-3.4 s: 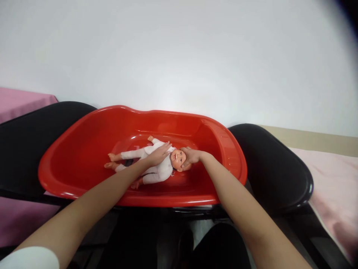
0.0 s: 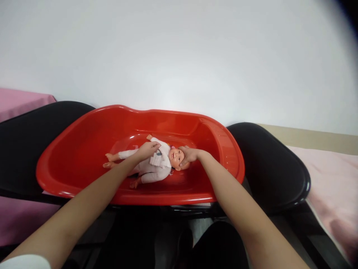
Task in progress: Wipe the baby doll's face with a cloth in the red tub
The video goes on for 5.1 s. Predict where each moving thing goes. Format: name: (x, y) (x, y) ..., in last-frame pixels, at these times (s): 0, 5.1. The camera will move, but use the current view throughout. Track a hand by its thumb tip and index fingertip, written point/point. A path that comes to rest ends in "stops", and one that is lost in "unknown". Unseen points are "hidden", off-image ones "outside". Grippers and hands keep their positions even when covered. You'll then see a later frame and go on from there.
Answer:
left hand: (160, 145)/(161, 148) (160, 159)/(159, 158)

